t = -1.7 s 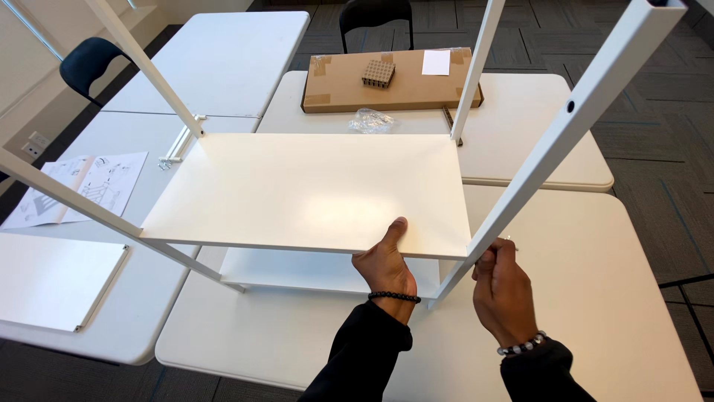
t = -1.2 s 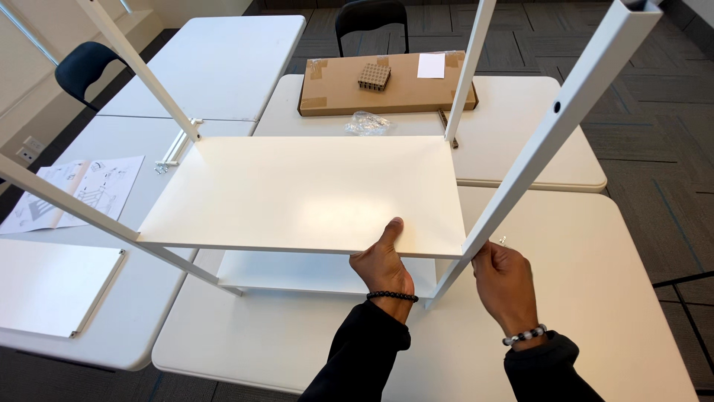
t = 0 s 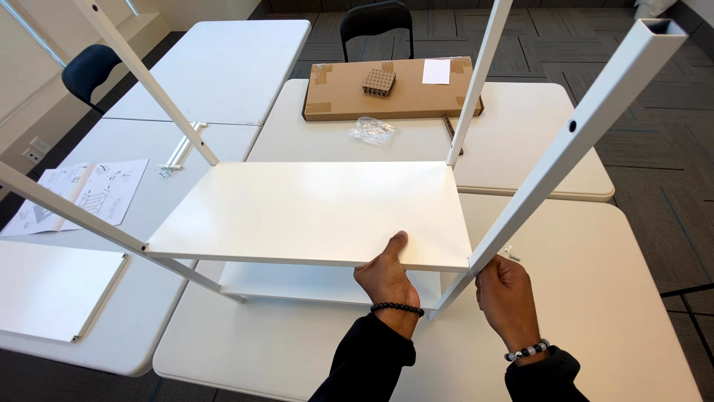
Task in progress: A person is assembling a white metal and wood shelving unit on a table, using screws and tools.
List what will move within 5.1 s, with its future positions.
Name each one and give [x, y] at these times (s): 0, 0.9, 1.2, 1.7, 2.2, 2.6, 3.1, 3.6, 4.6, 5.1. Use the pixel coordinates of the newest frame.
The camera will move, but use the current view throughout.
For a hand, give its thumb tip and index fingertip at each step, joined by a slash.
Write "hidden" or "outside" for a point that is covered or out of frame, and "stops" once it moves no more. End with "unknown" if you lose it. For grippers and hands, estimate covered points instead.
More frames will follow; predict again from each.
white shelf panel: [321, 210] [321, 217] [321, 217] [321, 217] [321, 217] [321, 217] [321, 217] [321, 217] [288, 204] [293, 201]
small silver screw: hidden hidden [515, 245] [515, 245] [494, 246] [507, 233] [584, 187] [540, 177] [479, 138] [472, 138]
left hand: [405, 237]/[373, 276] [452, 277]/[444, 284] [501, 304]/[488, 318] [510, 287]/[508, 293] [482, 262]/[480, 264] [516, 246]/[515, 243] [604, 307]/[581, 313] [459, 197]/[456, 189] [425, 140]/[412, 160] [426, 136]/[413, 159]
right hand: [486, 260]/[488, 289] [490, 265]/[481, 298] [514, 294]/[508, 329] [525, 278]/[521, 276] [488, 260]/[480, 258] [499, 245]/[486, 241] [554, 202]/[541, 201] [518, 185]/[508, 181] [473, 148]/[471, 143] [462, 149]/[461, 144]

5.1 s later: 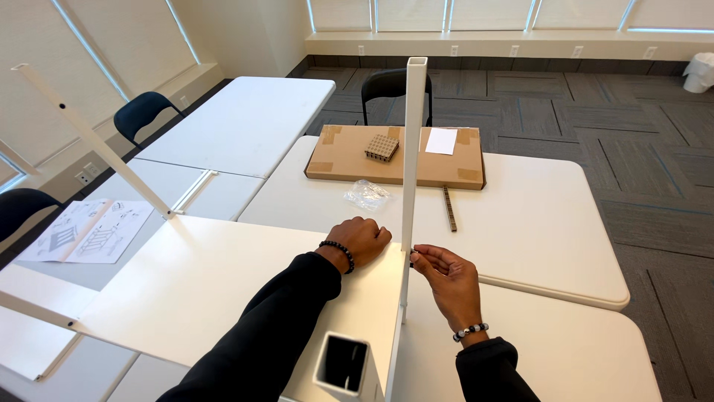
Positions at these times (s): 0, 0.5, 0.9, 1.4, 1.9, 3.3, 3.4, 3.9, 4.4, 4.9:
left hand: [384, 231]/[369, 253] [385, 230]/[371, 253] [385, 231]/[371, 252] [385, 234]/[365, 252] [387, 232]/[373, 254] [388, 229]/[374, 250] [388, 229]/[374, 251] [406, 227]/[399, 244] [405, 226]/[400, 233] [403, 228]/[399, 233]
right hand: [411, 256]/[416, 247] [413, 247]/[413, 254] [423, 233]/[417, 277] [420, 255]/[418, 266] [432, 237]/[419, 272] [414, 245]/[415, 258] [418, 239]/[416, 268] [415, 258]/[420, 246] [420, 238]/[417, 271] [419, 248]/[417, 255]

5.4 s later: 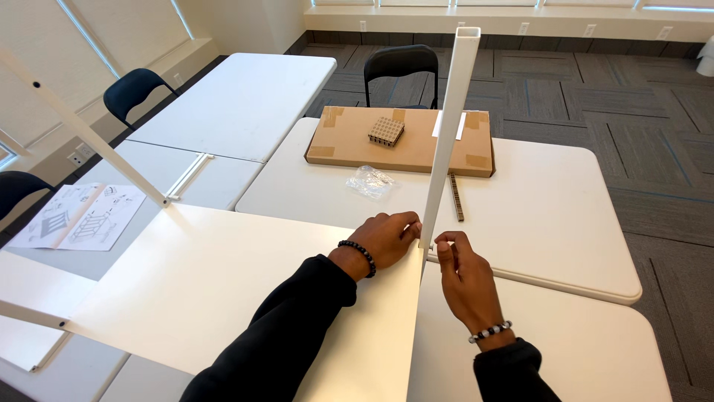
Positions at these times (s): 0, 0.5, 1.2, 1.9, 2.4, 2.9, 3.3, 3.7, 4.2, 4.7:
white shelf panel: [231, 285] [234, 287] [246, 289] stops
left hand: [420, 225]/[414, 235] [423, 254]/[419, 243] [433, 225]/[432, 203] [433, 224]/[435, 206] [434, 225]/[436, 208] [431, 231]/[436, 212] [431, 227]/[433, 211] stops
right hand: [445, 240]/[439, 247] [437, 242]/[432, 257] [437, 242]/[434, 257] [438, 244]/[433, 245] [440, 230]/[434, 273] [435, 249]/[433, 246] [438, 244]/[432, 259] [437, 249]/[431, 247] stops

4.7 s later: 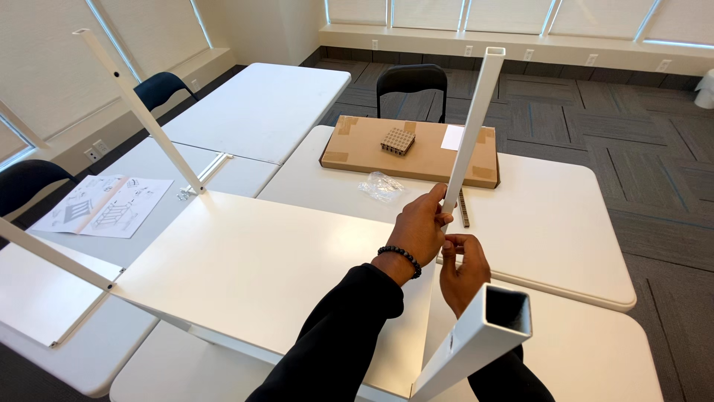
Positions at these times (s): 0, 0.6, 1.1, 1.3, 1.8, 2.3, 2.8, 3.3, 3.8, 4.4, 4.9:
small silver screw: hidden hidden hidden hidden hidden hidden hidden hidden hidden [162, 193] [180, 196]
left hand: [451, 218]/[450, 206] [450, 218]/[451, 206] [451, 232]/[449, 208] [453, 218]/[449, 207] [449, 221]/[448, 206] [407, 316]/[402, 335] outside outside outside [117, 247]/[123, 238] [123, 251]/[133, 228]
right hand: [450, 238]/[447, 239] [455, 227]/[448, 267] [452, 237]/[449, 239] [454, 233]/[450, 239] [451, 229]/[448, 260] [485, 320]/[491, 371] outside outside [42, 260]/[36, 279] [161, 198]/[167, 196] [181, 199]/[184, 198]

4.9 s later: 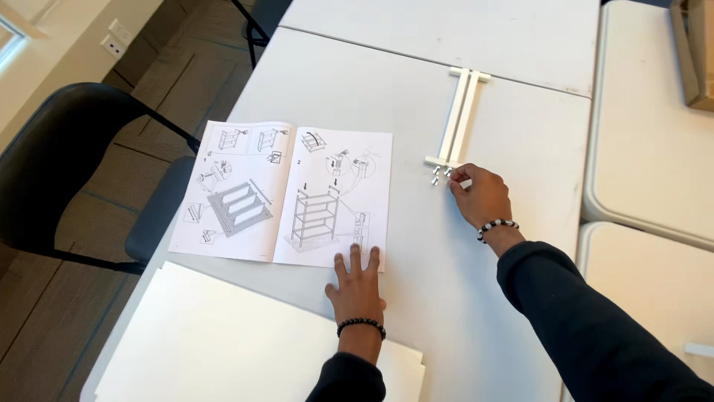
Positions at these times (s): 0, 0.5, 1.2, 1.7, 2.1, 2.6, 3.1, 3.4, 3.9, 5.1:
small silver screw: [450, 180] [611, 297] hidden hidden hidden hidden hidden hidden hidden hidden
left hand: [379, 304]/[373, 251] [434, 300]/[432, 278] unknown
right hand: [452, 186]/[452, 181] [635, 308]/[621, 282] unknown

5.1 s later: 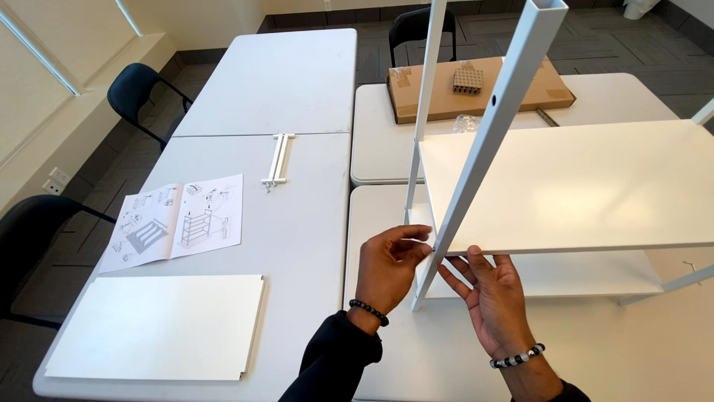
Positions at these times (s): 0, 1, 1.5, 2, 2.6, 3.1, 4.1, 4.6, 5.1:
white shelf panel: [578, 184] [581, 184] [582, 184] [581, 185] [582, 184] [584, 184] [497, 179] hidden hidden
left hand: [428, 248]/[433, 231] [431, 251]/[432, 233] [433, 250]/[434, 239] [435, 255]/[439, 234] [431, 247]/[433, 235] [429, 252]/[437, 229] [319, 245]/[323, 240] [244, 207]/[247, 206] [267, 198]/[269, 190]
right hand: [472, 248]/[476, 255] [472, 248]/[473, 255] [473, 247]/[473, 254] [473, 249]/[473, 253] [473, 247]/[473, 253] [473, 249]/[474, 255] [342, 240]/[341, 246] [306, 211]/[311, 199] [304, 226]/[304, 204]

